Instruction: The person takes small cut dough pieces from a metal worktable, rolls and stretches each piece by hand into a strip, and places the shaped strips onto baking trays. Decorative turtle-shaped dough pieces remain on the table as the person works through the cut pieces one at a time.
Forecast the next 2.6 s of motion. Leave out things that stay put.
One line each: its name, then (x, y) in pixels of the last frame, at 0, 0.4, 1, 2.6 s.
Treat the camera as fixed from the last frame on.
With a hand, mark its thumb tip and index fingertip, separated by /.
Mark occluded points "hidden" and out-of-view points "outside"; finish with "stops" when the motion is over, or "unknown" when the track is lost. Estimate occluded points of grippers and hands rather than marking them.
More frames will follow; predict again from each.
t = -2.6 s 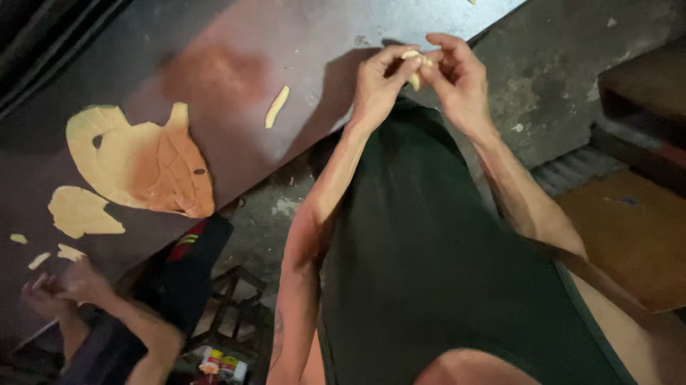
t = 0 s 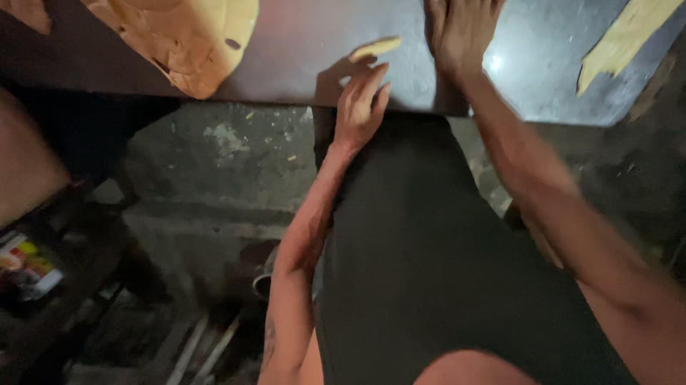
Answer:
rolled dough strip: (375, 48) (375, 48) (375, 48) (380, 71)
small dough strip: hidden hidden (441, 77) (386, 82)
left hand: (386, 85)/(383, 65) (373, 89)/(370, 68) (424, 79)/(425, 70) (379, 85)/(375, 72)
right hand: (426, 19)/outside (406, 21)/(439, 1) (451, 83)/(451, 71) (405, 82)/(399, 68)

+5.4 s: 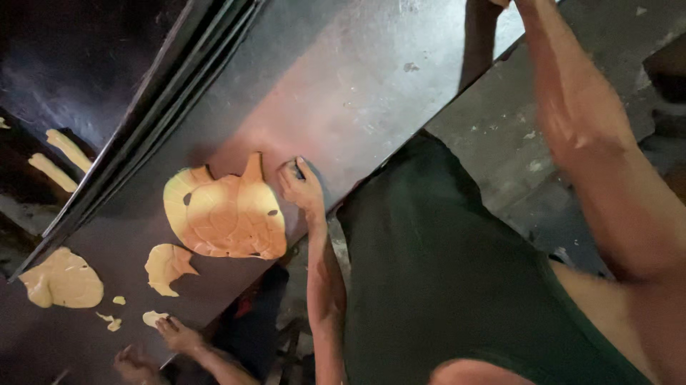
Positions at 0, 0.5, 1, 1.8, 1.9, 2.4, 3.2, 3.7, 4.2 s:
long flat dough piece: hidden outside (521, 40) (378, 91) (361, 98) (351, 151) (362, 154) (362, 160) (325, 184)
left hand: (299, 155)/(294, 157) (443, 20)/outside unknown

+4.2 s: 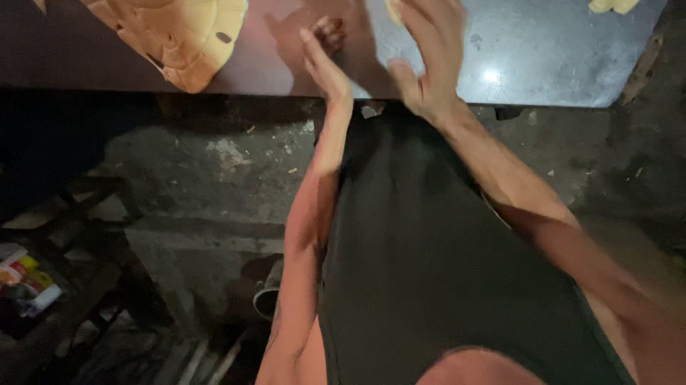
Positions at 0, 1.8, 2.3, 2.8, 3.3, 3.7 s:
long flat dough piece: (394, 11) hidden outside (376, 15) stops
small dough piece: outside outside outside (494, 4) (418, 41) outside
left hand: (302, 25)/(329, 7) (334, 61)/(332, 41) (313, 50)/(310, 28) (372, 22)/(372, 1) outside/(412, 18) (359, 8)/(386, 4)
right hand: (394, 59)/(403, 21) (338, 15)/outside (326, 17)/outside outside (438, 18)/(422, 46) (461, 40)/(477, 10)

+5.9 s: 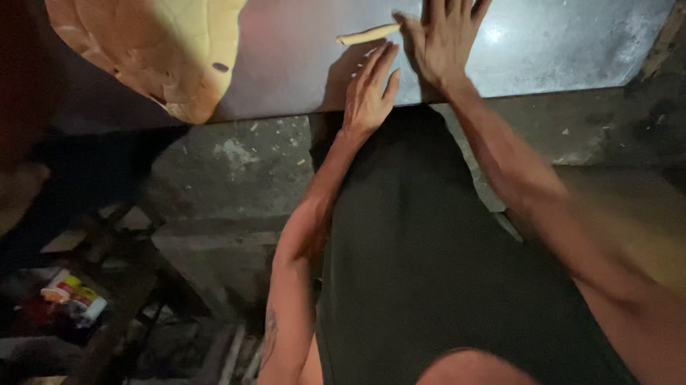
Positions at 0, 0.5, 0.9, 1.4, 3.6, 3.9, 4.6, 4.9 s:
long flat dough piece: (368, 34) (368, 34) (371, 45) (389, 71) hidden hidden outside outside
small dough piece: hidden (422, 48) (383, 72) (390, 71) hidden hidden outside outside
left hand: (400, 69)/(395, 42) (402, 60)/(405, 52) (362, 46)/(354, 24) (383, 80)/(373, 53) (301, 37)/(297, 27) (347, 27)/(346, 12) outside outside
right hand: (405, 18)/outside (441, 52)/(440, 42) (386, 34)/(385, 31) (403, 71)/(400, 45) unknown

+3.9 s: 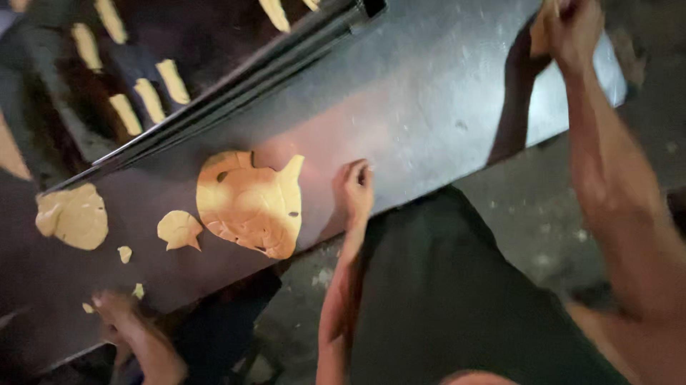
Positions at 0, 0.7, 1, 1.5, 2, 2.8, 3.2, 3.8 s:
flat dough scrap: (542, 32) (402, 126) (390, 129) (328, 146) (359, 129) (384, 126) (377, 126) (390, 153)
torn dough piece: hidden hidden hidden (409, 138) (397, 97) (419, 95) stops
left hand: (371, 164)/(367, 157) (389, 115)/(392, 117) (369, 112)/(374, 119) (311, 129)/(319, 138) (360, 123)/(361, 131) (374, 113)/(373, 109) (357, 113)/(371, 131) (356, 144)/(376, 147)
right hand: (562, 0)/outside (403, 125)/(400, 124) (388, 131)/(383, 130) (409, 128)/(401, 123) (409, 75)/(405, 69) (382, 122)/(380, 127) (383, 134)/(381, 131) (395, 131)/(397, 151)

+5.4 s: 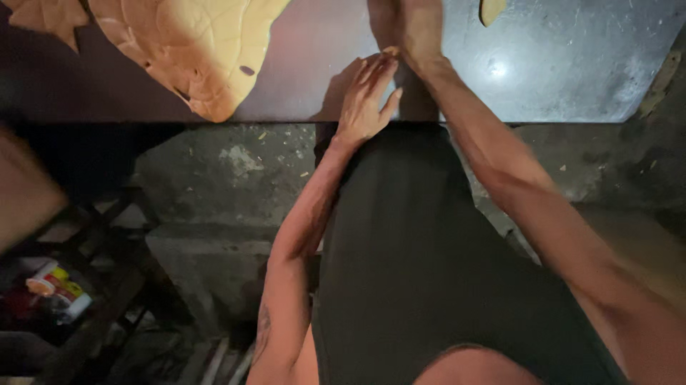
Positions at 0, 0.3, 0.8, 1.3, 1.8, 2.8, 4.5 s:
flat dough scrap: (392, 50) (374, 63) (392, 67) stops
torn dough piece: (492, 11) (492, 11) (492, 11) (463, 36) (434, 62) (468, 64) hidden
left hand: (398, 91)/(394, 63) (357, 82)/(353, 62) (348, 75)/(347, 59) (400, 51)/(400, 31) (410, 18)/(411, 44) (426, 66)/(433, 38) (387, 94)/(390, 78)
right hand: (392, 4)/outside (367, 23)/outside (431, 17)/outside unknown

